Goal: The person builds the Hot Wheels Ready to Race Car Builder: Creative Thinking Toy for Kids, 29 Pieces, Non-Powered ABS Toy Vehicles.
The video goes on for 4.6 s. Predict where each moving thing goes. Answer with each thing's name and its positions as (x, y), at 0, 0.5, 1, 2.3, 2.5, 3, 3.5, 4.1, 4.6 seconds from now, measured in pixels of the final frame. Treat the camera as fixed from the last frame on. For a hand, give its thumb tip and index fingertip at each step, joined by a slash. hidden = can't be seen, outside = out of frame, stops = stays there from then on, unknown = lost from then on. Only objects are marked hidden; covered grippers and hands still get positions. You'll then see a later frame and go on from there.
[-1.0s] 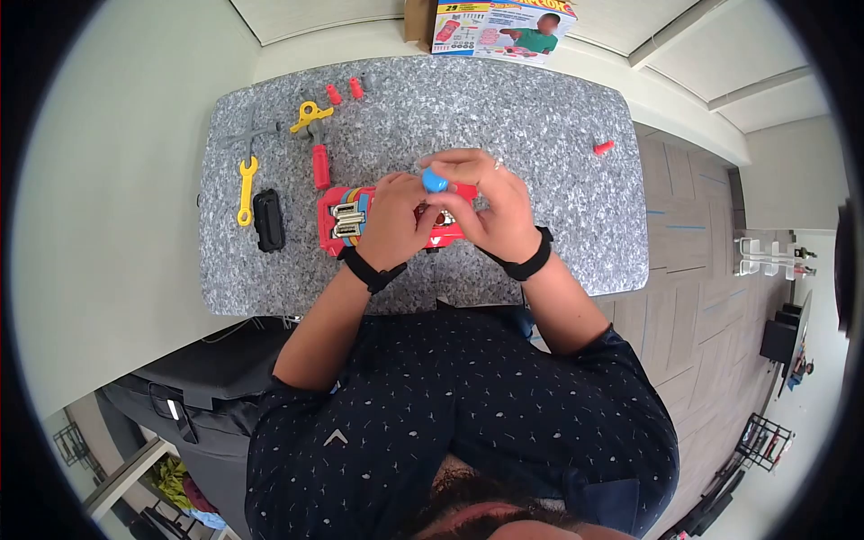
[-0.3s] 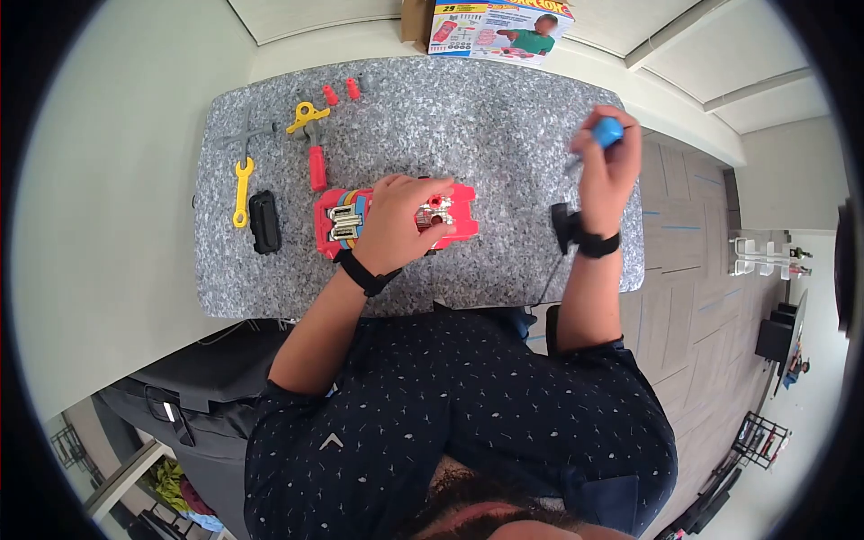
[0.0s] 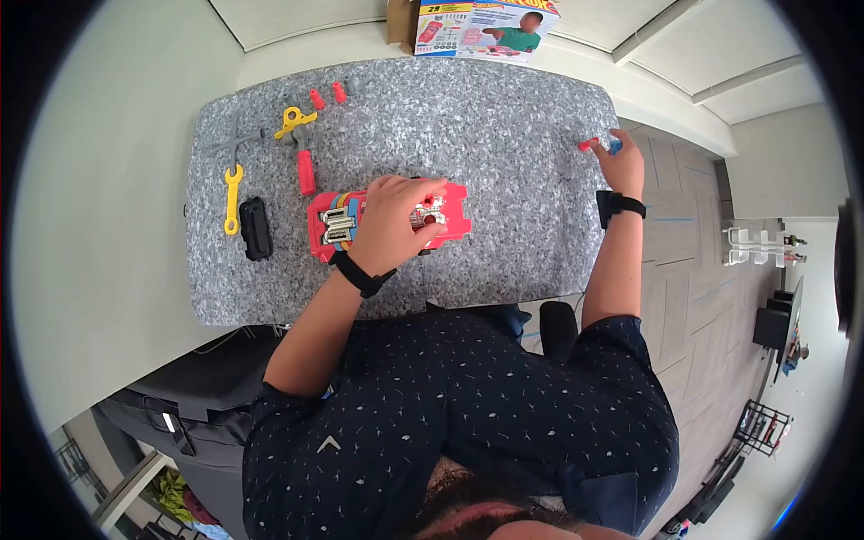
blue toy screwdriver: (614, 146) (509, 202) (511, 194) (437, 204) (433, 212) (435, 210) (432, 220) stops
red plastic screw: (589, 144) (456, 190) (437, 218) hidden hidden hidden hidden hidden hidden
left hand: (436, 225)/(442, 184) (437, 220)/(438, 182) (431, 225)/(436, 204) (432, 226)/(427, 208) (429, 228)/(429, 208) (427, 229)/(431, 214) stops
right hand: (593, 142)/(609, 135) (464, 207)/(470, 196) (505, 186)/(498, 146) (438, 221)/(422, 187) (423, 224)/(419, 188) (427, 226)/(431, 188) (422, 243)/(416, 200) (424, 245)/(419, 193) (425, 239)/(406, 200)

